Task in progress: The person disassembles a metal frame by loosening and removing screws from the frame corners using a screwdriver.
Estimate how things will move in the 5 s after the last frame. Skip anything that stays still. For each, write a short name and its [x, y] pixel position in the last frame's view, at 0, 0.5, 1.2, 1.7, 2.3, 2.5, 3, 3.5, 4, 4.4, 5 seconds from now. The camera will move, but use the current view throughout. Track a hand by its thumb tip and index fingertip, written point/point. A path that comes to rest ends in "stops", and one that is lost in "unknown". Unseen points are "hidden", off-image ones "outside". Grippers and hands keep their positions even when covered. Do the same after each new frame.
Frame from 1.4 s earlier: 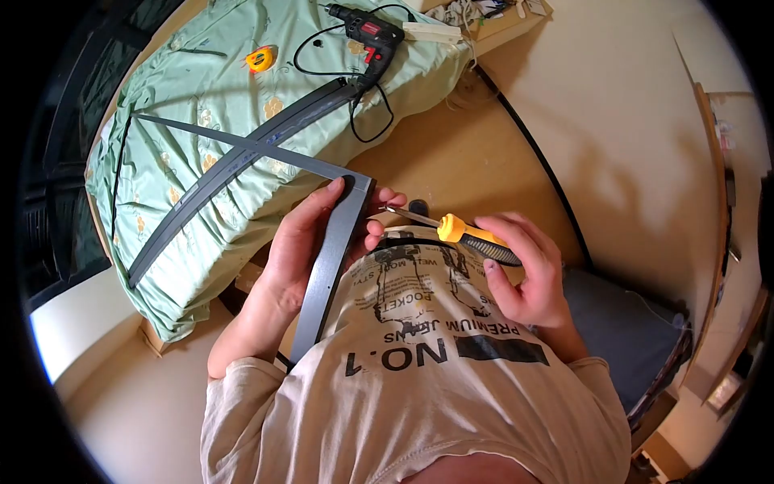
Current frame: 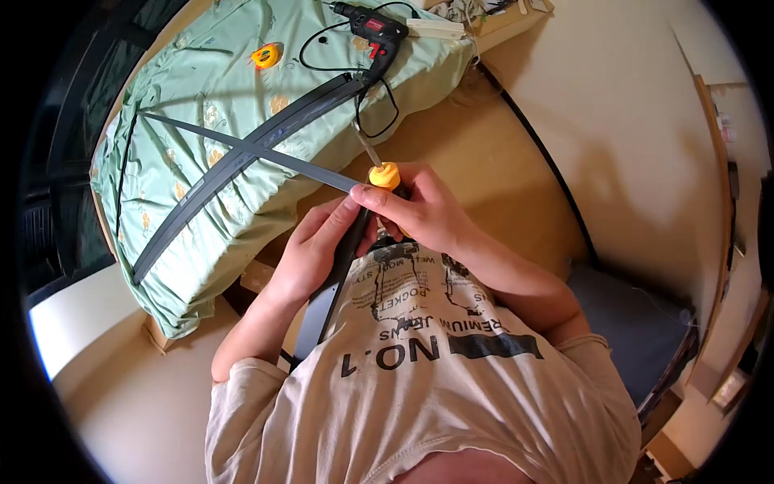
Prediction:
yellow and black screwdriver: [385, 177] [405, 147] [380, 162] [378, 172] [375, 186] [389, 199] [396, 227] [403, 224] [468, 222] [490, 239] [423, 279]
long gray L-shaped metal frame: [248, 146] [248, 136] [180, 140] [186, 136] [178, 152] [185, 158] [201, 165] [221, 166] [225, 179] [231, 184] [228, 177]
short gray metal bar: [329, 284] [330, 322] [204, 241] [224, 227] [222, 221] stops
left hand: [352, 193]/[375, 231] [343, 266]/[352, 298] [281, 169]/[274, 180] [278, 181]/[270, 187] [284, 201]/[291, 199] [314, 228]/[342, 220] [318, 190]/[385, 154] [323, 190]/[392, 159] [346, 221]/[397, 197] [360, 232]/[396, 204] [325, 225]/[388, 195]
right hand: [360, 194]/[371, 216] [374, 158]/[386, 181] [354, 167]/[370, 194] [356, 171]/[375, 205] [352, 199]/[368, 216] [361, 237]/[366, 226] [383, 231]/[378, 206] [397, 237]/[396, 213] [410, 242]/[409, 237] [412, 254]/[422, 245] [369, 253]/[368, 248]

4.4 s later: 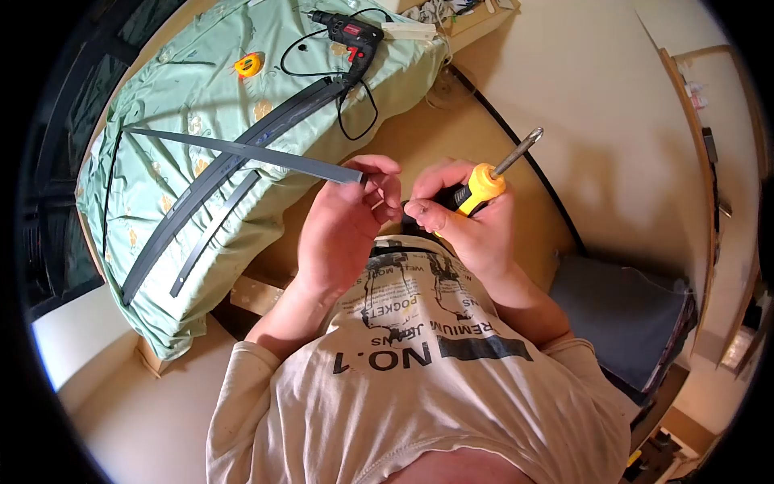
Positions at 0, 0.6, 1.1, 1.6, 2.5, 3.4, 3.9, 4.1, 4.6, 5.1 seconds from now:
yellow and black screwdriver: [484, 184] [428, 224] [426, 215] [432, 212] [429, 209] [415, 238] [416, 232] [413, 238] [419, 237] [428, 224]
left hand: [363, 188]/[394, 164] [331, 182]/[385, 159] [338, 181]/[391, 157] stops
right hand: [414, 207]/[422, 197] [373, 209]/[373, 198] [370, 204]/[369, 193] stops

